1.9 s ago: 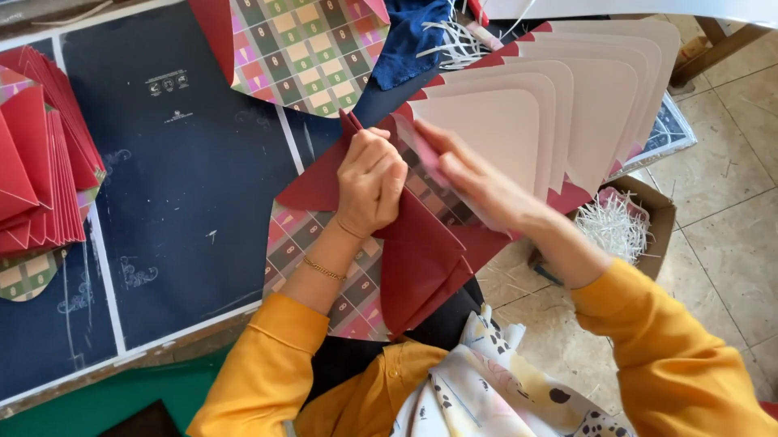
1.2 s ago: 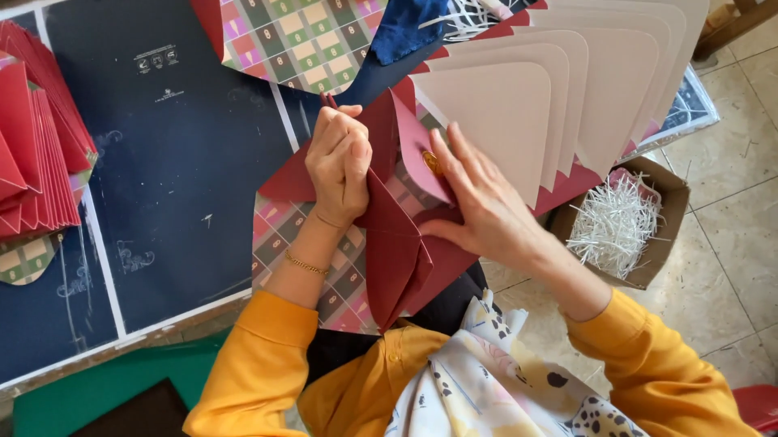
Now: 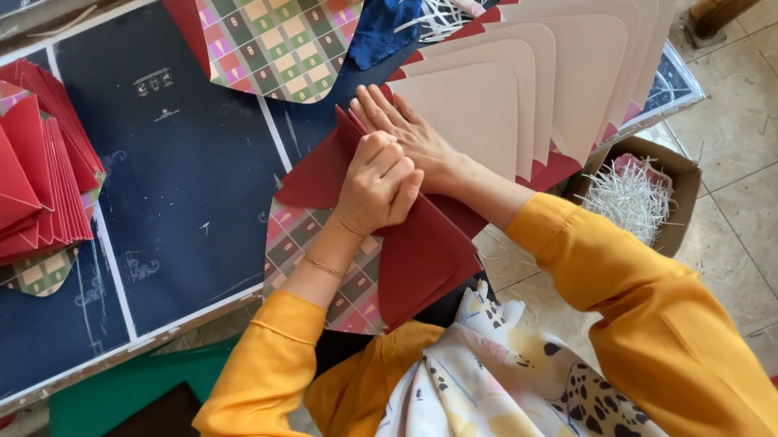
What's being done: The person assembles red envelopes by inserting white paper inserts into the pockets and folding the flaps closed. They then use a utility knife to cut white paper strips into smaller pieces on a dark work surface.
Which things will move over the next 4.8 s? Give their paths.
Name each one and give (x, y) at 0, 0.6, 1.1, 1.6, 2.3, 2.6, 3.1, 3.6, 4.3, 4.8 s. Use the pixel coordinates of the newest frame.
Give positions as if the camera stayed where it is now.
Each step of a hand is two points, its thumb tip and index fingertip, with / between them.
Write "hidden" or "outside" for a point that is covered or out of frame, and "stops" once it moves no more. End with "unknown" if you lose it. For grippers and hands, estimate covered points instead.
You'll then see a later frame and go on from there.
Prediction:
stack of folded red envelopes: (371, 237) (370, 218) (367, 207) (335, 206) (345, 223) (322, 247) (386, 202) (388, 199) (376, 186) (369, 188)
fanned red envelopes with white flaps: (529, 97) (529, 97) (521, 76) (533, 86) (533, 86) (533, 86) (533, 86) (533, 86) (545, 80) (553, 80)
left hand: (422, 176)/(408, 175) (449, 143)/(432, 149) (433, 135)/(423, 139) (361, 143)/(372, 155) (392, 153)/(387, 165) (383, 177)/(379, 173) (460, 122)/(453, 128) (467, 125)/(455, 129) (401, 109)/(407, 130) (401, 112)/(403, 137)
right hand: (382, 154)/(350, 107) (474, 233)/(447, 211) (496, 58)/(510, 85) (394, 191)/(375, 139) (424, 191)/(408, 145) (414, 199)/(399, 151) (447, 200)/(439, 176) (515, 234)/(504, 219) (431, 114)/(413, 74) (417, 183)/(411, 104)

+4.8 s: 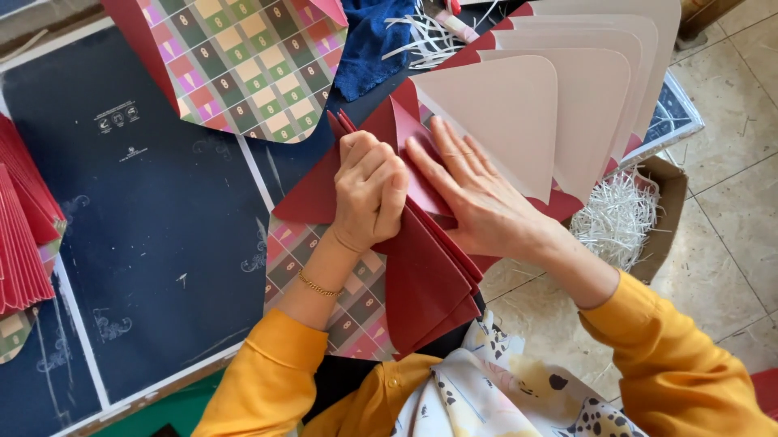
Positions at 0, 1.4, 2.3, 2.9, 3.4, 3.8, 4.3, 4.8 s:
stack of folded red envelopes: (365, 252) (326, 316) (401, 224) (381, 228) (418, 213) (423, 212) (420, 209) (417, 217)
fanned red envelopes with white flaps: (547, 112) (547, 112) (547, 112) (547, 112) (564, 101) (584, 91) (583, 91) (565, 104)
left hand: (398, 174)/(399, 191) (427, 247)/(378, 181) (492, 137)/(461, 156) (414, 130)/(420, 150) (478, 117)/(467, 136) (509, 129)/(487, 139) (489, 123)/(480, 134) (488, 135)/(471, 154)
right hand: (414, 231)/(405, 146) (462, 256)/(454, 188) (591, 79)/(574, 59) (425, 158)/(407, 111) (448, 172)/(429, 141) (562, 139)/(546, 101) (544, 106)/(524, 80) (458, 177)/(454, 122)

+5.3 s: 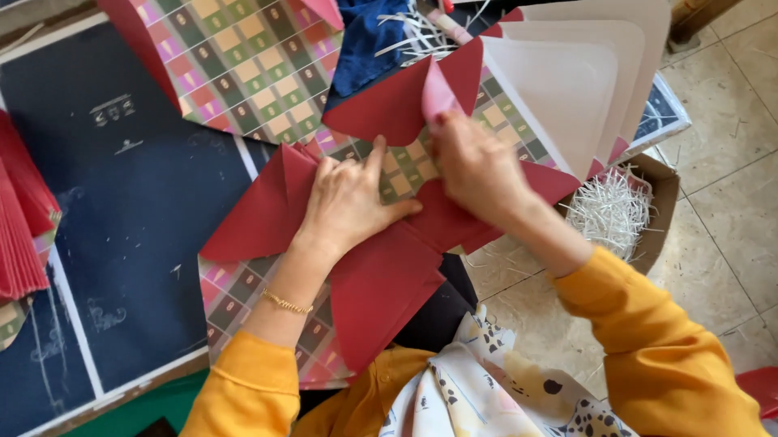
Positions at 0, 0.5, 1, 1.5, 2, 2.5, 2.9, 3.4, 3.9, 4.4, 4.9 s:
stack of folded red envelopes: (316, 261) (305, 258) (309, 266) (372, 220) (377, 209) (370, 213) (411, 201) (402, 208) (397, 205) (404, 194) (346, 271)
fanned red envelopes with white flaps: (565, 95) (536, 91) (536, 91) (517, 102) (516, 99) (518, 91) (504, 105) (493, 108) (500, 99) (505, 107) (495, 114)
left hand: (423, 211)/(378, 138) (420, 196)/(377, 137) (417, 196)/(372, 140) (467, 146)/(451, 142) (465, 143)/(449, 144) (445, 141)/(439, 141) (485, 118)/(462, 142) (504, 142)/(477, 142) (445, 125)/(445, 144) (447, 113)/(441, 134) (456, 224)/(416, 149)
right hand: (454, 140)/(445, 119) (408, 166)/(405, 108) (412, 173)/(411, 106) (441, 229)/(428, 187) (581, 42)/(566, 65) (453, 133)/(434, 86) (427, 190)/(426, 150) (540, 74)/(552, 66) (496, 94)/(474, 91) (431, 195)/(426, 116) (458, 163)/(444, 95)

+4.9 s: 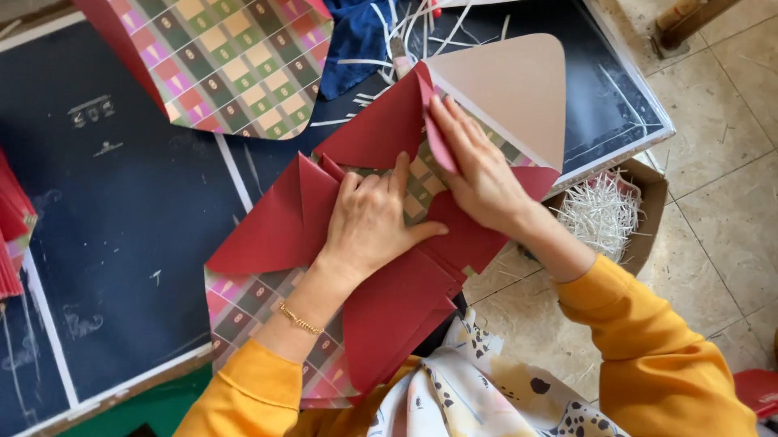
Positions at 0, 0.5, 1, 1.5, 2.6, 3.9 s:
stack of folded red envelopes: (328, 282) (324, 294) (331, 282) (352, 234) (354, 234) (91, 298)
fanned red envelopes with white flaps: (480, 121) (468, 113) (469, 132) hidden hidden hidden
single red envelope with gold seal: hidden hidden hidden (463, 143) (446, 162) (367, 181)
left hand: (442, 232)/(401, 156) (440, 217)/(394, 176) (418, 184)/(404, 167) (456, 155)/(439, 160) (436, 128)/(436, 121) (182, 134)/(170, 135)
right hand: (444, 170)/(429, 102) (391, 140)/(386, 85) (431, 217)/(415, 176) (533, 115)/(524, 98) (410, 159)/(403, 123) (441, 180)/(446, 156)

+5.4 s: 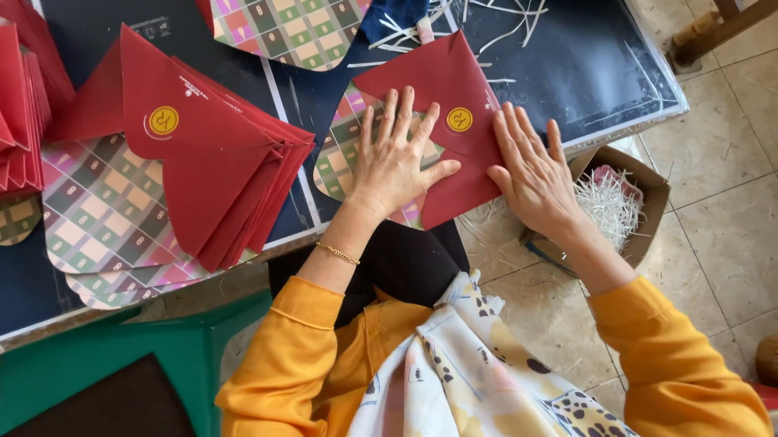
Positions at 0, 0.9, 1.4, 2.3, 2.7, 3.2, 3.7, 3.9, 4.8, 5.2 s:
stack of folded red envelopes: (164, 164) (164, 164) (144, 207) (149, 149) (254, 184) (224, 142) (109, 98) outside outside outside
single red envelope with gold seal: (413, 134) (102, 144) (165, 160) hidden hidden hidden hidden hidden hidden hidden
left hand: (461, 169)/(437, 108) (171, 196)/(151, 167) (254, 243)/(229, 205) (126, 247)/(93, 233) (247, 253)/(185, 229) (160, 239)/(151, 245) outside outside outside (232, 57)/(231, 27)
right hand: (486, 170)/(493, 115) (493, 135)/(483, 114) (201, 142)/(229, 118) (323, 176)/(339, 47) (313, 207)/(320, 166) (295, 174)/(318, 175) (199, 124)/(218, 135) (152, 167)/(173, 155) (247, 210)/(244, 197) (412, 103)/(414, 87)

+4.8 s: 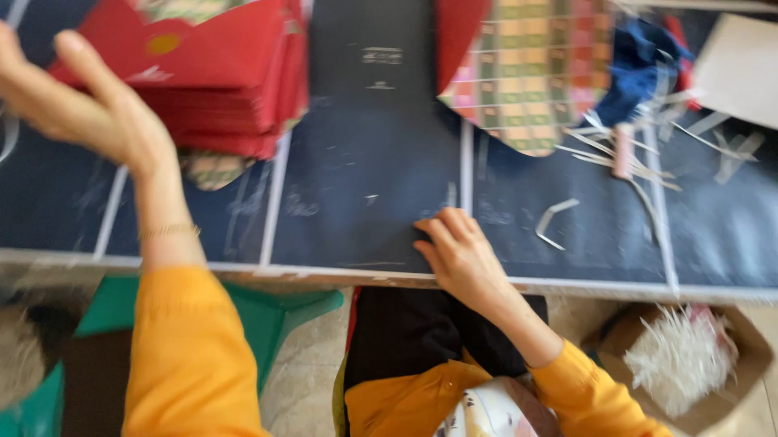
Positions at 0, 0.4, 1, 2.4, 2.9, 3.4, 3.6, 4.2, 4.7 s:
pink-handled utility knife: (622, 151) (622, 151) (663, 151) (744, 183) stops
blue cloth: (641, 70) (641, 70) (651, 37) (646, 10) (628, 36) (640, 69) (695, 51) (662, 82) (662, 82)
bunch of white paper strips: (638, 146) (638, 146) (638, 146) (605, 150) (598, 148) (593, 147) (578, 128) (561, 139) (563, 149)
stack of unfolded patterned envelopes: (525, 70) (525, 70) (483, 49) (483, 39) (463, 46) (493, 65) (519, 50) (503, 78) (503, 78)
left hand: (56, 51)/(5, 44) (494, 121)/(503, 96) (609, 93)/(611, 82) (601, 5)/outside (595, 19)/(623, 5) (652, 36)/(668, 24) (693, 28)/(706, 12) (565, 181)/(532, 116) (580, 163)/(568, 100)
right hand: (416, 241)/(417, 228) (597, 194)/(608, 182) (676, 173)/(682, 188) (631, 142)/(634, 106) (632, 167)/(635, 117) (562, 192)/(618, 107) (547, 161)/(571, 92) (570, 155)/(566, 127) (569, 156)/(569, 129)

